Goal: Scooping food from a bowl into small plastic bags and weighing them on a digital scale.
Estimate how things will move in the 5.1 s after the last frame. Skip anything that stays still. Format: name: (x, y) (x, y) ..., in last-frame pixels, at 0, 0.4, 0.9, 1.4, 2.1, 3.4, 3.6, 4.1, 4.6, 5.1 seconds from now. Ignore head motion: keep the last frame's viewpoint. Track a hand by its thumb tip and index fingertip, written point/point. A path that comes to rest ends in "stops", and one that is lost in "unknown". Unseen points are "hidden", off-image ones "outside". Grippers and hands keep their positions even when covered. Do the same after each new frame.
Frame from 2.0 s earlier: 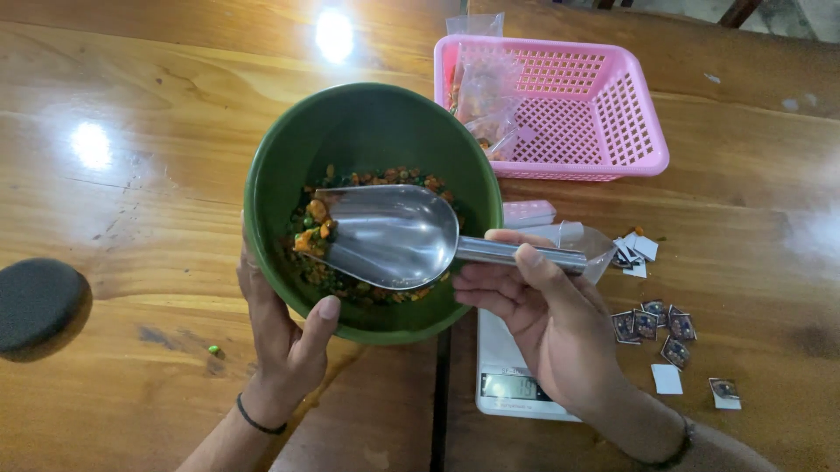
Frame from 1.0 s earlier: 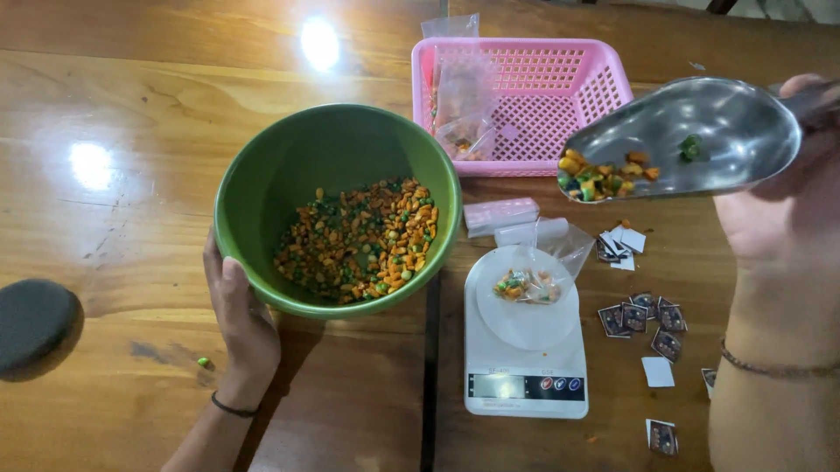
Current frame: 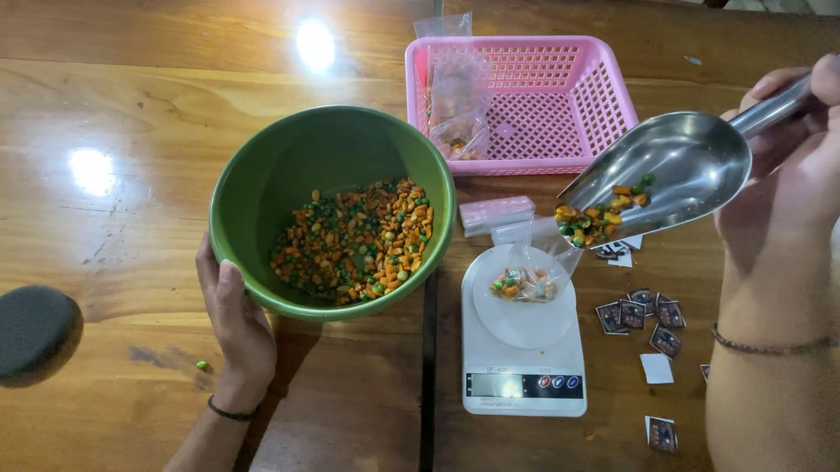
metal scoop: (685, 165) (686, 166) (693, 164) (738, 143) (811, 146) (793, 151) (801, 150) (807, 152) (786, 154) (744, 165)
small clear plastic bag of snacks: (532, 273) (532, 273) (532, 273) (532, 273) (564, 275) (544, 283) (558, 268) (558, 276) (535, 290) (535, 290)
left hand: (228, 264)/(224, 218) (228, 265)/(223, 217) (227, 264)/(223, 216) (360, 341)/(334, 321) (569, 243)/(559, 242) (559, 322)/(544, 326) (572, 301)/(560, 298) (584, 321)/(568, 299) (614, 326)/(590, 275) (183, 190)/(194, 191)
right hand: (825, 68)/(763, 99) (823, 67)/(763, 102) (824, 65)/(765, 100) outside/(834, 98) outside outside outside outside outside outside

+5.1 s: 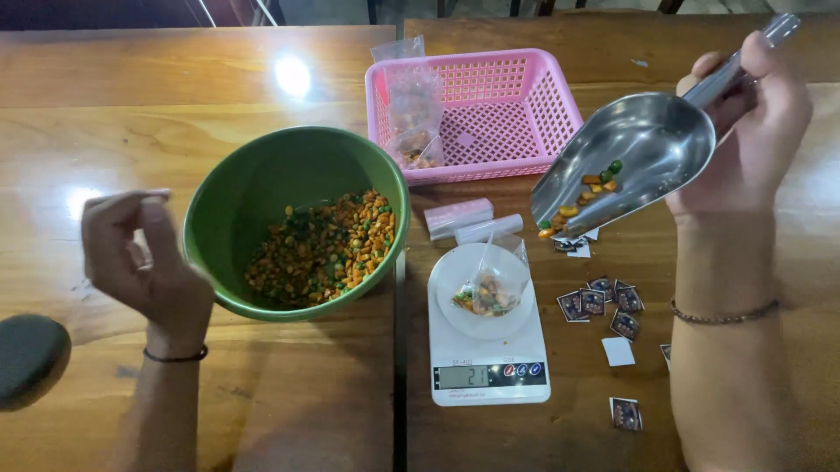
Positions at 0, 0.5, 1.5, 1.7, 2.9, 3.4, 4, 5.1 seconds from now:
metal scoop: (652, 151) (619, 164) (612, 166) (614, 166) (612, 166) (611, 168) (621, 156) (384, 240)
left hand: (146, 207)/(159, 209) (103, 223)/(127, 224) (120, 222)/(145, 224) (120, 223)/(143, 224) (118, 223)/(144, 224) (119, 222)/(144, 224) (127, 221)/(150, 224) (204, 235)/(186, 268)
right hand: (751, 48)/(719, 74) (705, 56)/(664, 86) (709, 52)/(662, 87) (708, 53)/(666, 88) (714, 52)/(671, 84) (717, 51)/(675, 85) (749, 45)/(691, 82) (478, 232)/(453, 212)

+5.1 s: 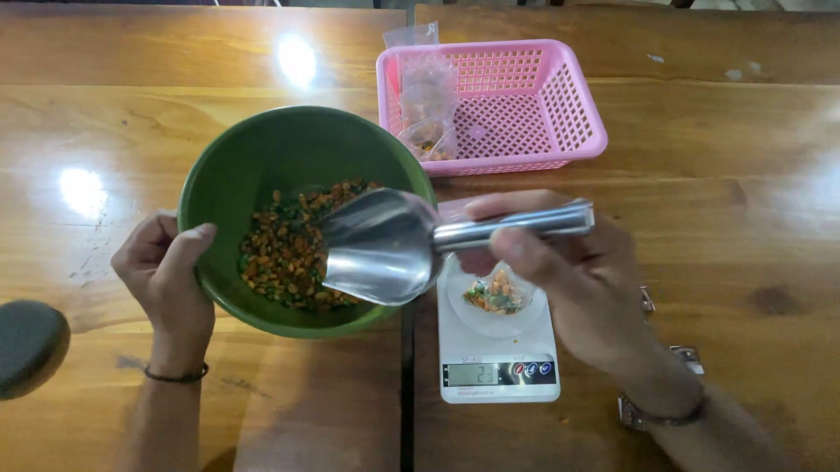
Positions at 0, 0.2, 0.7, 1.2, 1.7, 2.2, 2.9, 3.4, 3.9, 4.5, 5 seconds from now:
metal scoop: (404, 244) (387, 267) (385, 276) (358, 273) (359, 246) (427, 166) (635, 157) (629, 175) (660, 152) (387, 278) (358, 285)
left hand: (208, 228)/(189, 263) (211, 238)/(189, 271) (210, 241)/(186, 277) (207, 236)/(186, 274) (206, 235)/(188, 274) (200, 232)/(186, 270) (196, 232)/(180, 271) (193, 233)/(179, 272) (197, 232)/(179, 270) (205, 238)/(183, 280) (207, 242)/(183, 287)
right hand: (506, 239)/(477, 216) (434, 274)/(411, 248) (418, 280)/(403, 271) (434, 252)/(407, 244) (459, 235)/(425, 223) (574, 156)/(522, 152) (739, 59)/(721, 84) (780, 51)/(709, 91) (797, 63)/(750, 76) (434, 287)/(428, 267) (409, 279)/(401, 273)

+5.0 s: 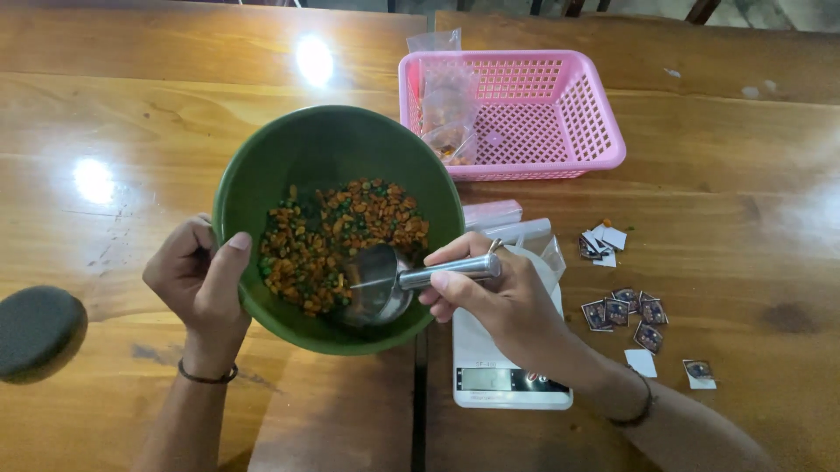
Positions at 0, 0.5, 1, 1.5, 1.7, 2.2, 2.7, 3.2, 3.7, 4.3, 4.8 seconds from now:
metal scoop: (386, 282) (382, 271) (400, 225) (473, 171) (499, 163) (477, 170) (476, 171) (479, 171) (512, 152) (655, 154) (641, 186)
right hand: (438, 278)/(427, 272) (443, 260)/(427, 255) (497, 227)/(472, 218) (617, 167)/(570, 159) (650, 152)/(598, 144) (611, 177)/(577, 151) (609, 185)/(579, 153) (608, 188)/(580, 155) (641, 137)/(615, 129) (773, 91)/(746, 103) (764, 104)/(733, 116)

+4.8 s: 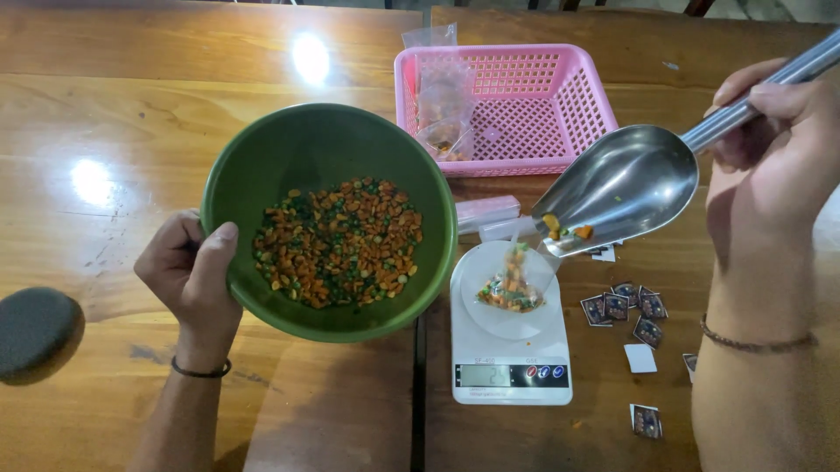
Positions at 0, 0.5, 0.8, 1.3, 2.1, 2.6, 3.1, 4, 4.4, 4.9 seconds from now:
metal scoop: (639, 180) (646, 177) (656, 161) (657, 160) (431, 270) (387, 271) (402, 233) (646, 154) (642, 167) (661, 152)
right hand: (763, 94)/(732, 107) (779, 97)/(757, 105) (806, 94)/(779, 104) (838, 82)/(781, 95) (479, 261)/(477, 247) (453, 254)/(444, 248) (511, 217)/(490, 207) (754, 90)/(746, 99) (760, 89)/(742, 96) (805, 69)/(773, 76)

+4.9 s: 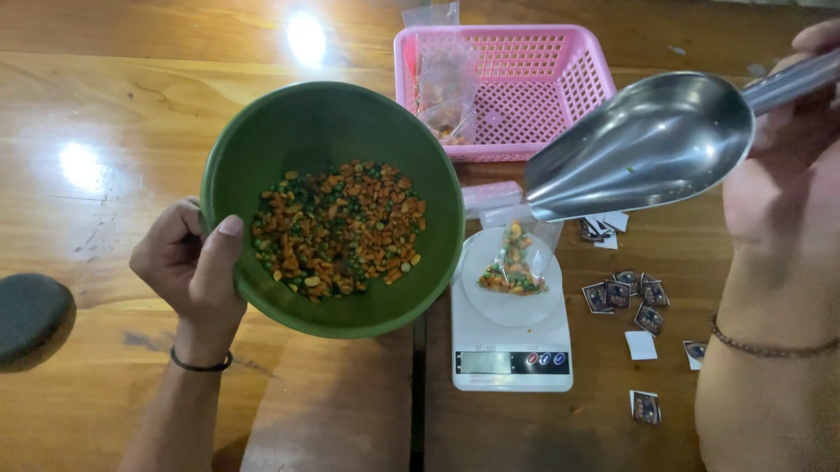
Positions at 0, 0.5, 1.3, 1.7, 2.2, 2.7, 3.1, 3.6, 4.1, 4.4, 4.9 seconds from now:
metal scoop: (676, 136) (481, 238) (384, 270) (367, 259) (358, 254) (361, 244) (398, 210) (577, 120) (630, 132) (636, 165) (703, 77)
left hand: (231, 217)/(205, 263) (235, 215)/(208, 262) (247, 230)/(215, 276) (247, 230)/(214, 276) (254, 241)/(221, 281) (254, 241)/(222, 280) (246, 232)/(217, 277) (224, 220)/(201, 266) (227, 218)/(203, 264) (226, 216)/(207, 262) (228, 213)/(206, 258)
right hand: (838, 46)/(801, 54) (561, 236)/(558, 204) (463, 270)/(449, 247) (469, 267)/(444, 240) (445, 245)/(429, 228) (459, 236)/(437, 218) (519, 207)/(492, 192) (695, 88)/(673, 85) (722, 82)/(712, 85) (764, 89)/(740, 89) (783, 109)/(782, 118)

